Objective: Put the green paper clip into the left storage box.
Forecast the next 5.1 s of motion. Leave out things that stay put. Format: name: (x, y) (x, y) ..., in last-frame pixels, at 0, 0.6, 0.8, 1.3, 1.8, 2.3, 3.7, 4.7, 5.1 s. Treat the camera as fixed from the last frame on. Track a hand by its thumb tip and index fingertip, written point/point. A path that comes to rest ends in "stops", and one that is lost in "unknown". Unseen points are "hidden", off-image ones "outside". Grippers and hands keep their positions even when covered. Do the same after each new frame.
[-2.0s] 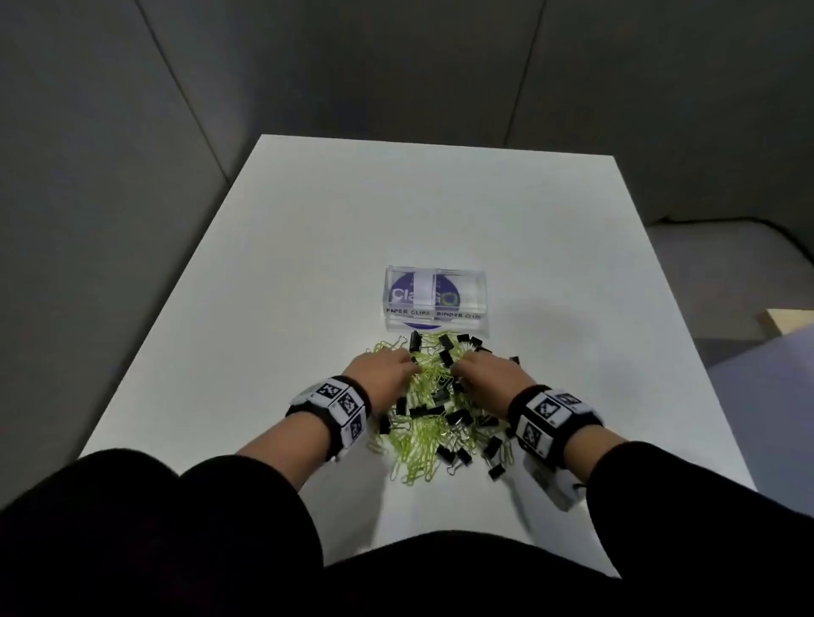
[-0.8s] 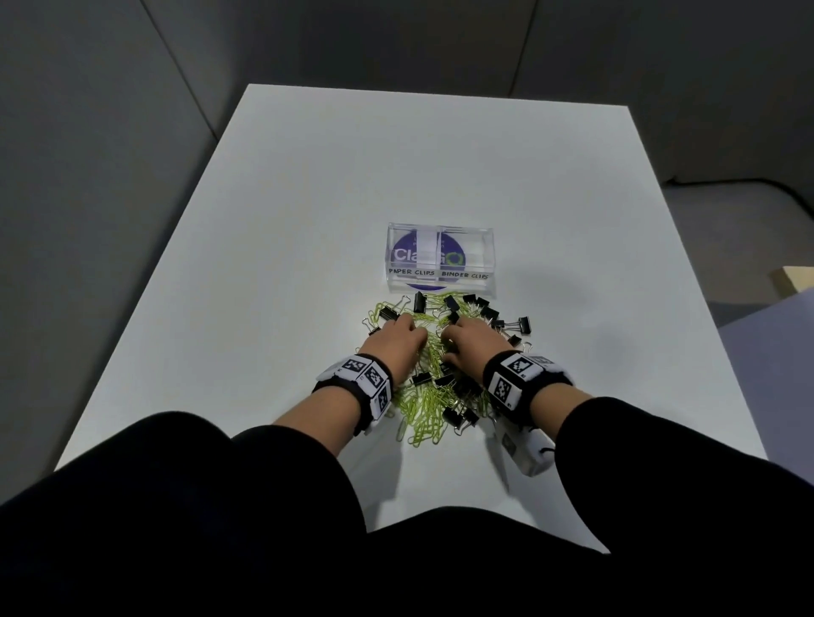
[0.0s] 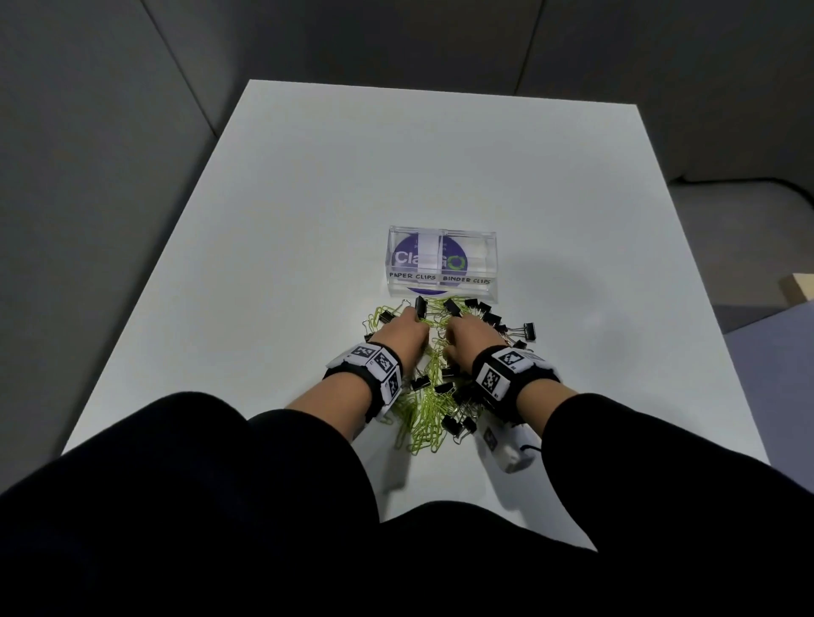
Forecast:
left hand: (414, 346)/(416, 340) (420, 327)/(429, 319) (415, 321)/(418, 325) (411, 319)/(409, 331) (400, 360)/(400, 331) (406, 357)/(403, 336) (397, 328)/(402, 322) (373, 380)/(366, 357) (378, 378)/(375, 362)
right hand: (449, 344)/(452, 337) (468, 323)/(455, 324) (464, 318)/(469, 329) (432, 365)/(431, 337) (432, 373)/(435, 339) (434, 366)/(439, 344) (446, 334)/(449, 341) (414, 391)/(427, 366) (427, 387)/(437, 370)

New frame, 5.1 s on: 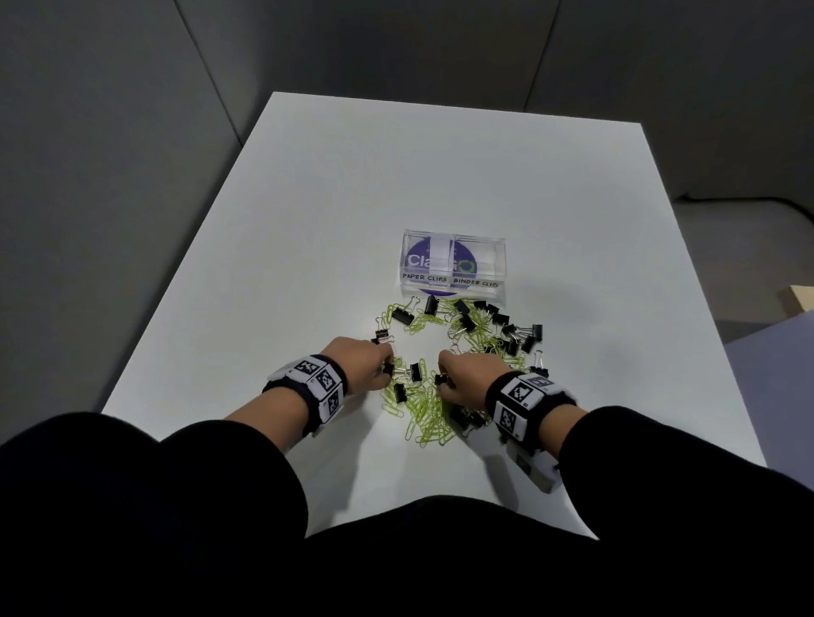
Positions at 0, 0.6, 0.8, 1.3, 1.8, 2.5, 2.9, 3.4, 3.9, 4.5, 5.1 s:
bunch of green paper clips: hidden (423, 401) (424, 398) (426, 388) (419, 366) (394, 254) (416, 243) hidden hidden (422, 265) (422, 265)
bunch of green paper clips: hidden (441, 401) (443, 394) (443, 388) (455, 364) (432, 236) (430, 269) stops
black binder clip: (431, 305) (431, 305) (431, 305) (431, 305) (431, 305) (431, 305) (431, 305) (431, 305) (431, 305) (435, 326) (426, 314)
left hand: (390, 372)/(387, 357) (428, 422)/(425, 380) (422, 410)/(416, 381) (421, 385)/(412, 378) (420, 367)/(414, 363) (387, 246)/(385, 248) (412, 236)/(410, 239) (445, 255)/(451, 254) (444, 269)/(451, 274) (433, 328)/(440, 315) (423, 312)/(442, 303)
right hand: (437, 381)/(447, 366) (433, 430)/(445, 384) (438, 412)/(449, 378) (443, 386)/(452, 373) (449, 365)/(453, 367) (441, 232)/(442, 237) (428, 244)/(424, 233) (504, 303)/(494, 299) (497, 337)/(486, 321) (486, 354)/(480, 336) (507, 321)/(501, 316)

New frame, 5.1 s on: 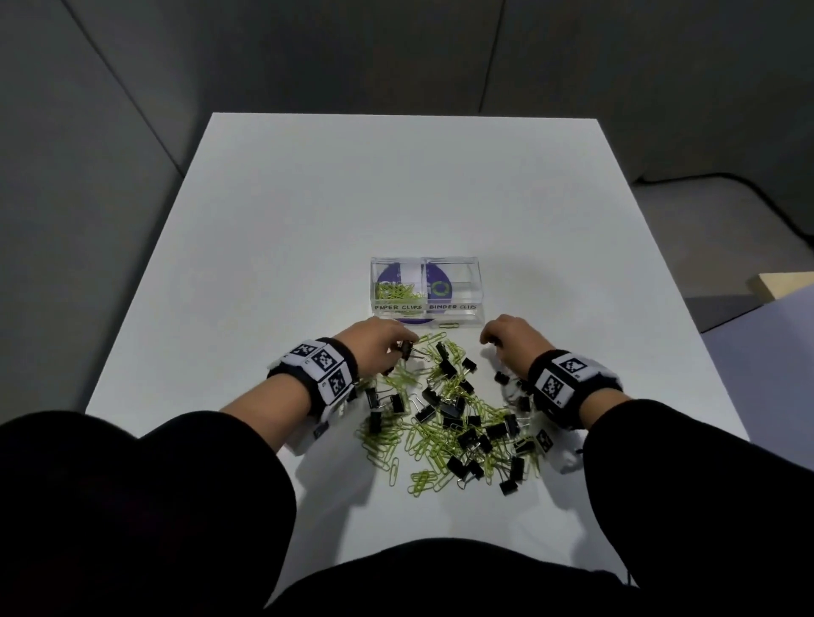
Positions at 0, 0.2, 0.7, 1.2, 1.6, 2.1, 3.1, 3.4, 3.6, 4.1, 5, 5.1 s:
black binder clip: (404, 350) (403, 353) (384, 363) (395, 345) (413, 361) (397, 340) stops
black binder clip: hidden hidden hidden hidden hidden (351, 407) (351, 407) (356, 408) (354, 405) (361, 412) (375, 427) (375, 426)
bunch of black binder clips: hidden hidden hidden hidden hidden hidden hidden hidden (549, 404) (547, 402) (559, 449) (558, 448)
left hand: (401, 349)/(419, 335) (406, 348)/(419, 336) (380, 363)/(384, 351) (393, 344)/(392, 329) (410, 362)/(411, 347) (378, 350)/(374, 334) (350, 367)/(353, 368) (356, 402)/(351, 389) (363, 415)/(355, 393) (364, 391)/(349, 399) (385, 441)/(375, 414) (385, 440)/(374, 416)
right hand: (490, 346)/(483, 340) (474, 345)/(455, 323) (474, 370)/(439, 346) (445, 347)/(422, 330) (478, 361)/(448, 344) (503, 333)/(499, 319) (530, 367)/(521, 354) (544, 387)/(538, 378) (543, 405)/(554, 389) (543, 410)/(555, 414) (549, 462)/(558, 440) (552, 460)/(558, 442)

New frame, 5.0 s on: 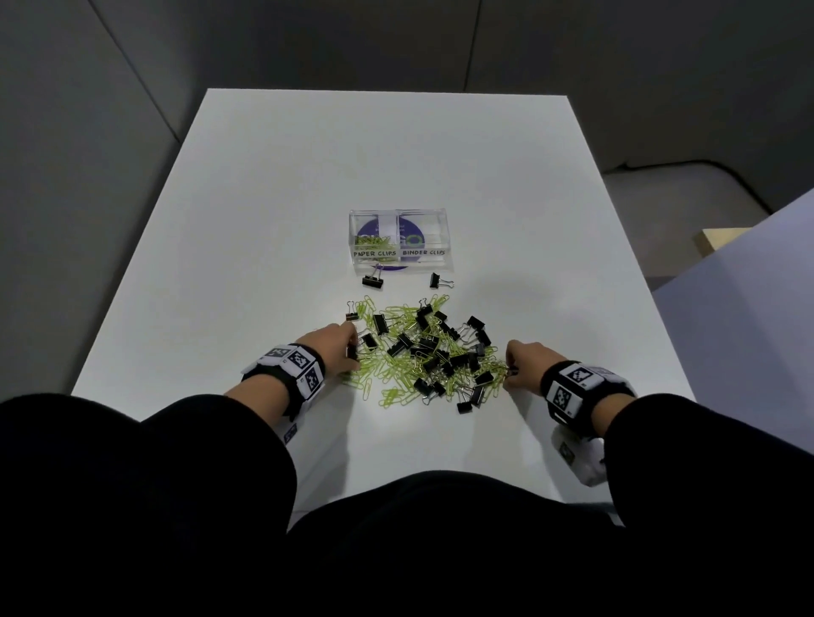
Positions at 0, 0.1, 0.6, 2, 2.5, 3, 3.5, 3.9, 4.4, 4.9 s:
black binder clip: (351, 351) (351, 350) (346, 345) hidden hidden hidden (346, 261) stops
bunch of black binder clips: (511, 369) (511, 367) (500, 353) (425, 270) (449, 298) (444, 274) (411, 274) stops
left hand: (360, 364)/(353, 344) (360, 363)/(352, 346) (355, 349)/(351, 338) (409, 295)/(412, 286) (400, 328)/(392, 325) (363, 280)/(354, 283) (361, 271)/(348, 246) (354, 303)/(348, 294) (360, 316)/(365, 302) (380, 301)/(377, 289)
right hand: (503, 381)/(513, 364) (506, 379)/(512, 366) (503, 365)/(494, 354) (414, 279)/(413, 271) (442, 303)/(437, 308) (433, 284)/(431, 273) (432, 281)/(422, 269) (419, 292)/(420, 297) (472, 276)/(474, 259) (433, 306)/(431, 307)

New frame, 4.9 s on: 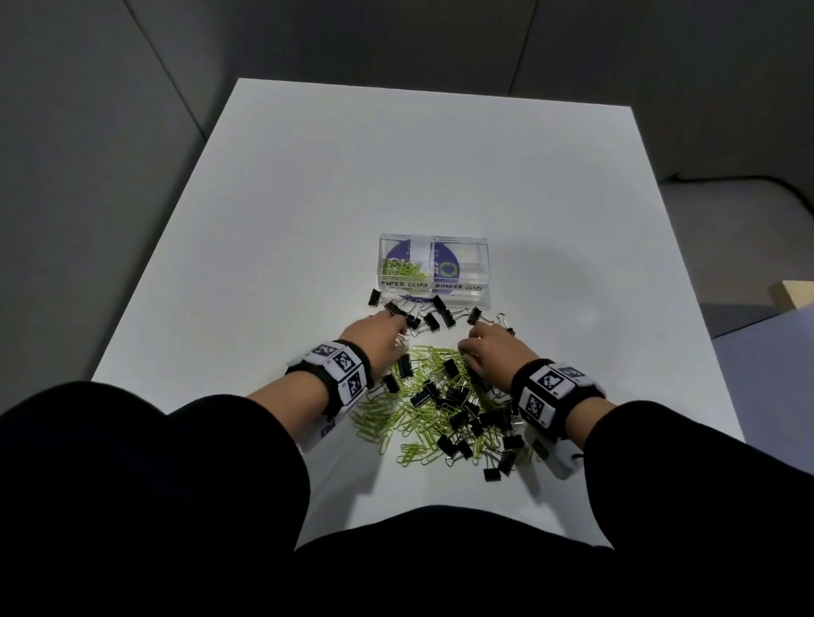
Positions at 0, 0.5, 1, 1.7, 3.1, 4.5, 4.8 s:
black binder clip: (450, 368) (450, 368) (445, 378) (489, 329) (497, 347) stops
left hand: (407, 341)/(404, 324) (428, 374)/(428, 343) (427, 367)/(425, 341) (407, 375)/(404, 361) (391, 371)/(396, 357) (402, 367)/(411, 353) (402, 349)/(406, 346)
right hand: (465, 351)/(462, 349) (459, 363)/(454, 356) (444, 370)/(446, 350) (483, 325)/(476, 319) (445, 381)/(444, 361) (456, 371)/(453, 364) (468, 356)/(453, 352)

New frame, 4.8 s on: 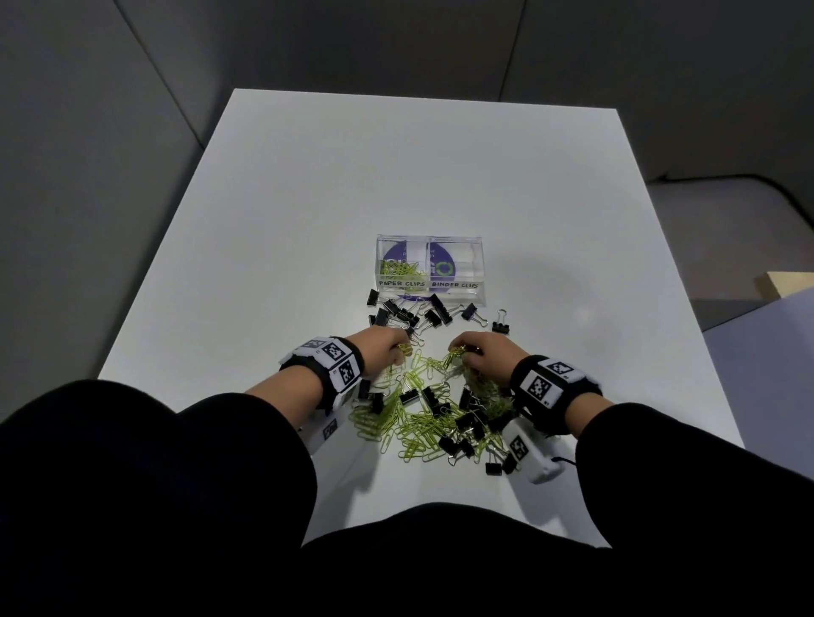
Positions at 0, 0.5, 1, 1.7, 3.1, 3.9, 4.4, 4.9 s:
small bunch of green paper clips: (404, 349) hidden hidden hidden (365, 255) (396, 265) stops
small bunch of green paper clips: (455, 355) (477, 347) hidden hidden (441, 247) hidden hidden hidden
left hand: (401, 347)/(405, 344) (431, 347)/(405, 357) (422, 354)/(397, 363) (452, 358)/(438, 344) (370, 258)/(365, 256) (399, 258)/(409, 244) (364, 385)/(371, 364) (386, 407)/(390, 386)
right hand: (466, 352)/(451, 348) (459, 352)/(467, 357) (501, 357)/(496, 371) (479, 388)/(502, 377) (441, 251)/(441, 252) (441, 259)/(439, 266) (457, 393)/(451, 371) (452, 403)/(451, 384)

